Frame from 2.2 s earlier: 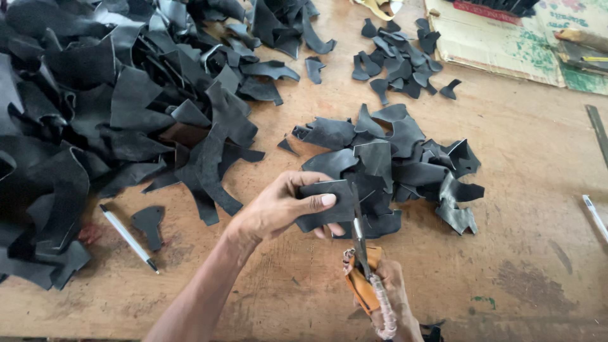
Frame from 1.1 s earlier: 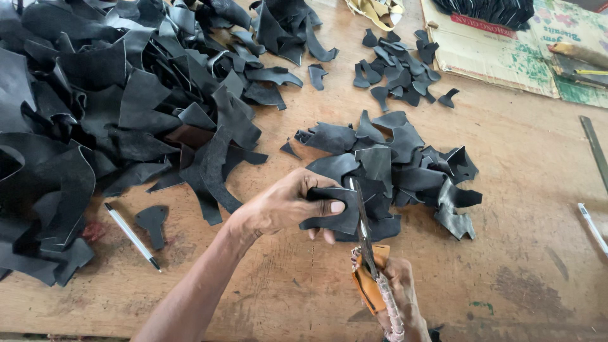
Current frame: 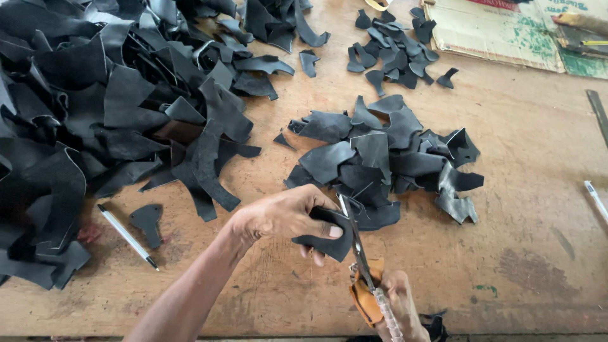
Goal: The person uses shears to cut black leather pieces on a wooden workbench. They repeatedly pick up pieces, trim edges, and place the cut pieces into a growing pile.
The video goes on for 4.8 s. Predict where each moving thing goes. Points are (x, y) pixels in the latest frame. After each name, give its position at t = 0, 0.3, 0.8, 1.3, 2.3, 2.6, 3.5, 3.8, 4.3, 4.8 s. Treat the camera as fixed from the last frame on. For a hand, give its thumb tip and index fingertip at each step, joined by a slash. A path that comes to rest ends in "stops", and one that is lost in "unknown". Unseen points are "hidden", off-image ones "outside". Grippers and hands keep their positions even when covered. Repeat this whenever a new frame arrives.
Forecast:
shears with orange wrapped handles: (364, 266) (386, 254) (370, 241) (366, 230) (372, 228) (375, 231) (371, 228) (373, 228) (377, 230) (374, 235)
small black leather piece: (329, 234) (337, 215) (318, 157) (342, 163) (354, 160) (356, 161) (361, 172) (359, 175) (359, 178) (359, 188)
left hand: (341, 234)/(342, 237) (337, 220)/(345, 204) (325, 173)/(325, 150) (345, 185)/(344, 158) (352, 184)/(355, 151) (353, 184)/(356, 143) (352, 183)/(361, 181) (351, 182)/(360, 179) (352, 183)/(355, 188) (352, 188)/(349, 188)
right hand: (380, 275)/(376, 280) (391, 267)/(376, 268) (371, 254)/(356, 251) (355, 246)/(353, 237) (364, 238)/(358, 230) (372, 237)/(360, 237) (361, 233)/(353, 230) (365, 235)/(358, 234) (371, 238)/(361, 238) (367, 242)/(356, 242)

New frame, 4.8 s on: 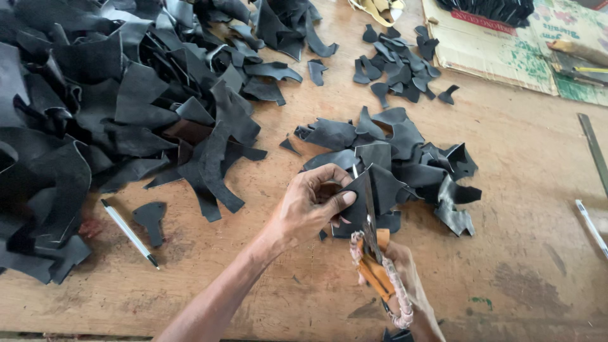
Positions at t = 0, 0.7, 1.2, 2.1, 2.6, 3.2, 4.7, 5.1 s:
shears with orange wrapped handles: (372, 243) (378, 242) (380, 242) (374, 245) (373, 256) (368, 255) (367, 244) (369, 243)
small black leather piece: (361, 196) (367, 195) (369, 195) (368, 198) (366, 209) (364, 214) (355, 199) (354, 204)
left hand: (354, 195)/(351, 195) (361, 198)/(360, 195) (361, 197)/(362, 195) (359, 203)/(363, 197) (363, 197)/(362, 203) (361, 201)/(364, 182) (349, 195)/(355, 191) (350, 204)/(357, 195)
right hand: (365, 250)/(354, 250) (368, 249)/(357, 237) (382, 248)/(360, 251) (377, 246)/(354, 246) (369, 261)/(354, 258) (355, 259)/(348, 259) (355, 259)/(356, 253) (359, 254)/(358, 258)

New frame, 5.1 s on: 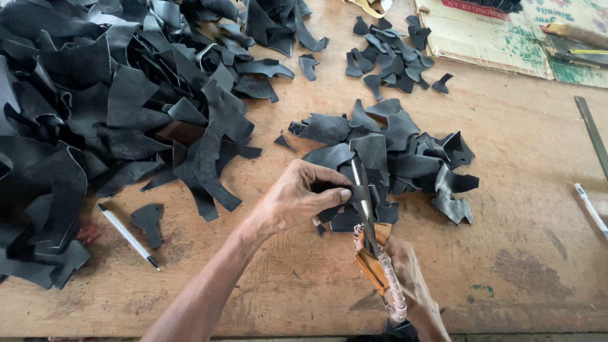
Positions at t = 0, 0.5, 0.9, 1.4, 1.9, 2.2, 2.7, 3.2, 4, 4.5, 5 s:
shears with orange wrapped handles: (370, 236) (371, 245) (367, 261) (381, 242) (362, 232) (360, 228) (361, 228) (363, 230) (369, 233) (370, 237) (369, 229)
small black leather piece: (351, 198) (346, 205) (335, 223) (336, 184) (341, 165) (344, 166) (345, 164) (347, 165) (351, 165) (350, 169) (356, 177)
left hand: (347, 197)/(354, 188) (348, 203)/(355, 197) (344, 219)/(351, 212) (329, 187)/(324, 178) (340, 180)/(338, 163) (344, 180)/(337, 171) (343, 176)/(336, 171) (342, 173)/(340, 174) (346, 174)/(342, 177) (343, 172)/(345, 168) (351, 179)/(353, 174)
right hand: (360, 247)/(359, 251) (371, 252)/(362, 261) (379, 265)/(360, 269) (384, 264)/(367, 247) (351, 251)/(348, 245) (350, 249)/(346, 236) (352, 247)/(351, 240) (352, 242)/(350, 238) (373, 241)/(355, 240) (366, 248)/(356, 248) (359, 241)/(353, 238)

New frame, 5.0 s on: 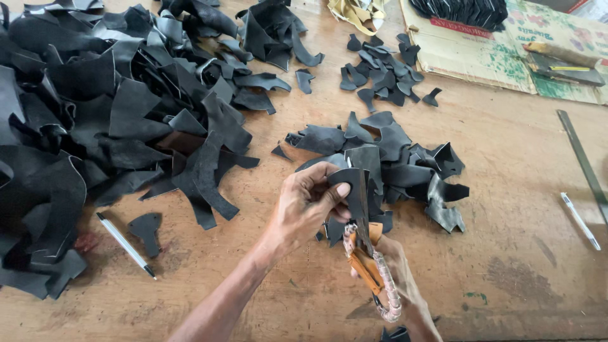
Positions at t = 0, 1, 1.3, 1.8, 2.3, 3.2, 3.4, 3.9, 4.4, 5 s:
shears with orange wrapped handles: (365, 237) (371, 240) (373, 243) (371, 248) (366, 240) (375, 247) (377, 250) (364, 286) (390, 267) (387, 266)
small black leather piece: (351, 185) (355, 187) (356, 190) (356, 193) (360, 201) (363, 209) (363, 211) (348, 245) (332, 233) (322, 256)
left hand: (346, 187)/(349, 183) (350, 188)/(351, 191) (350, 191)/(352, 195) (350, 197)/(352, 202) (352, 193)/(358, 193) (357, 196)/(361, 187) (356, 198)/(362, 191) (345, 232)/(350, 230) (324, 232)/(330, 217) (330, 240)/(328, 237)
right hand: (355, 249)/(349, 247) (367, 250)/(357, 253) (372, 254)/(356, 255) (366, 252)/(354, 258) (357, 246)/(351, 249) (382, 260)/(361, 264) (383, 261)/(365, 264) (385, 295)/(376, 297) (407, 270)/(367, 266) (400, 275)/(366, 266)

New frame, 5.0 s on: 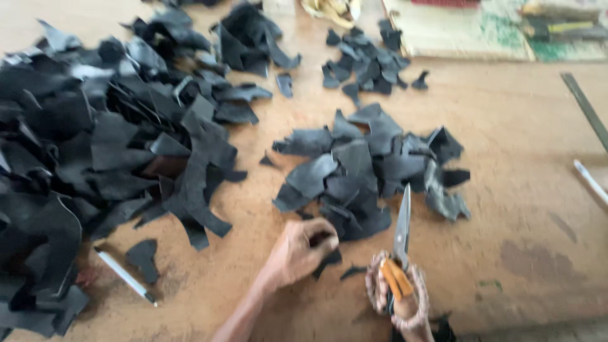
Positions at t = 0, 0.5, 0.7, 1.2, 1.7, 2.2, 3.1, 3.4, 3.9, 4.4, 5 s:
shears with orange wrapped handles: (400, 258) (391, 267) (405, 264) (438, 269) (438, 265) (441, 266) (435, 266) (420, 268) (439, 299) (441, 278) (451, 282)
thin black leather sliver: (352, 272) (352, 272) (352, 272) (380, 282) (379, 282) (379, 282) (379, 282) (379, 282) hidden hidden hidden
triangular black leather scrap: hidden hidden hidden hidden (340, 295) (340, 295) (340, 295) (356, 293) hidden hidden hidden
left hand: (334, 241)/(333, 238) (325, 169)/(317, 135) (340, 264)/(343, 237) (355, 299)/(367, 273) (337, 249)/(331, 220) (336, 255)/(341, 229) (333, 282)/(333, 241) (354, 298)/(360, 277) outside/(405, 317) (312, 264)/(310, 231) (349, 258)/(361, 240)
right hand: (415, 266)/(379, 261) (395, 266)/(365, 273) (421, 272)/(386, 268) (449, 278)/(404, 267) (451, 281)/(403, 269) (458, 288)/(406, 271) (439, 287)/(399, 275) (433, 284)/(395, 273) (422, 287)/(388, 278) (433, 283)/(401, 272) (427, 284)/(399, 274)

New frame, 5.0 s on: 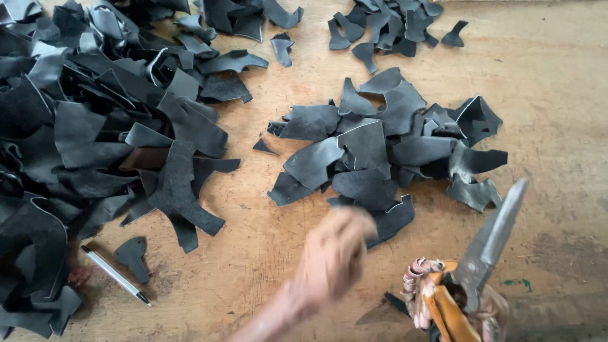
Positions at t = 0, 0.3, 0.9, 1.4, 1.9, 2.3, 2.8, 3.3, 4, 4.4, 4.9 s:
shears with orange wrapped handles: (470, 274) (444, 269) (424, 258) (428, 260) (437, 262) (428, 261) (433, 266) (400, 252) (394, 232) (390, 226) (395, 227)
long notched black leather piece: (392, 220) (392, 220) (392, 220) (392, 220) (392, 220) (381, 244) (365, 270) (295, 168) (301, 187) (303, 182) (293, 183)
rounded dark leather piece: (365, 187) (367, 184) (361, 196) (356, 201) (356, 201) (356, 201) (356, 201) hidden hidden hidden hidden
left hand: (357, 250)/(370, 232) (363, 206)/(372, 190) (359, 214)/(366, 188) (311, 160)/(308, 130) (353, 216)/(361, 195) (363, 229)/(378, 209) (357, 270)/(360, 243) (329, 178)/(319, 153) (338, 187)/(343, 179) (349, 189)/(354, 192) (348, 191)/(353, 196)
right hand: (443, 276)/(413, 261) (441, 275)/(412, 260) (426, 272)/(401, 258) (428, 276)/(404, 262) (431, 279)/(410, 264) (424, 277)/(405, 262) (418, 277)/(403, 263) (397, 257)/(388, 246) (400, 244)/(380, 241) (375, 241)/(372, 236) (389, 248)/(382, 238)

